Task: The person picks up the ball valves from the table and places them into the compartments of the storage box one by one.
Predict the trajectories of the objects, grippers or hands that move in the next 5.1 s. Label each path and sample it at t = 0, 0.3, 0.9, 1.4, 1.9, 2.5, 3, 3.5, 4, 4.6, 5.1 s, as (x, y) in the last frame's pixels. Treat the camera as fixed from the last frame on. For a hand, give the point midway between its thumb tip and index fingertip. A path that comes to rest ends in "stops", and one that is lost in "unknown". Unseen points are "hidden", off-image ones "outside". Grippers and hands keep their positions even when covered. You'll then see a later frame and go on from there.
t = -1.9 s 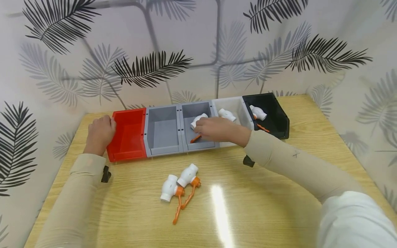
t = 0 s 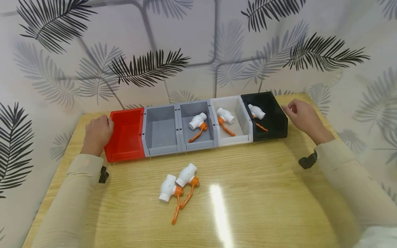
white ball valve with orange handle: (189, 178) (189, 178) (189, 178) (189, 178) (189, 178) (189, 178) (189, 178) (189, 178) (189, 178) (190, 178) (199, 180)
left hand: (117, 122) (117, 122) (117, 123) (116, 122) (116, 122) (114, 121) (151, 146) (184, 177) (190, 194) (190, 192) (194, 191)
right hand: (280, 110) (277, 108) (273, 103) stops

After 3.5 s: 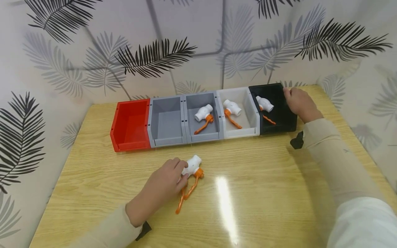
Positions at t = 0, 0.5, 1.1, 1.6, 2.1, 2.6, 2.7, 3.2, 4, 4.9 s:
white ball valve with orange handle: (193, 169) (193, 169) (195, 169) (203, 171) (205, 170) (206, 168) (205, 164) (187, 136) (166, 111) (171, 112)
left hand: (189, 168) (194, 185) (194, 183) (198, 182) (198, 180) (200, 176) (200, 174) (185, 152) (170, 126) (173, 123)

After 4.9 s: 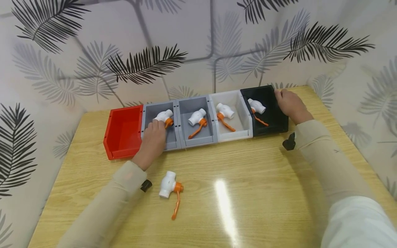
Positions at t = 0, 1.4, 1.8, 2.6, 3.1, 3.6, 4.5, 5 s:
left hand: (167, 129) (172, 131) (173, 132) (169, 133) (168, 132) (168, 132) (174, 181) (183, 198)

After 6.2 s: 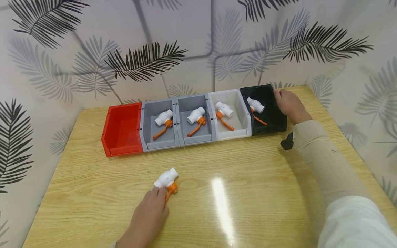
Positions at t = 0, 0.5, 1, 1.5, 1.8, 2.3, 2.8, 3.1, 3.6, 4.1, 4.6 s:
white ball valve with orange handle: (167, 181) (168, 180) (166, 177) (165, 175) (157, 166) (126, 138) (117, 123) (120, 122) (125, 121) (130, 122) (131, 123)
left hand: (167, 194) (169, 192) (168, 189) (164, 187) (156, 179) (131, 155) (125, 140) (128, 136) (133, 134) (137, 133) (139, 135)

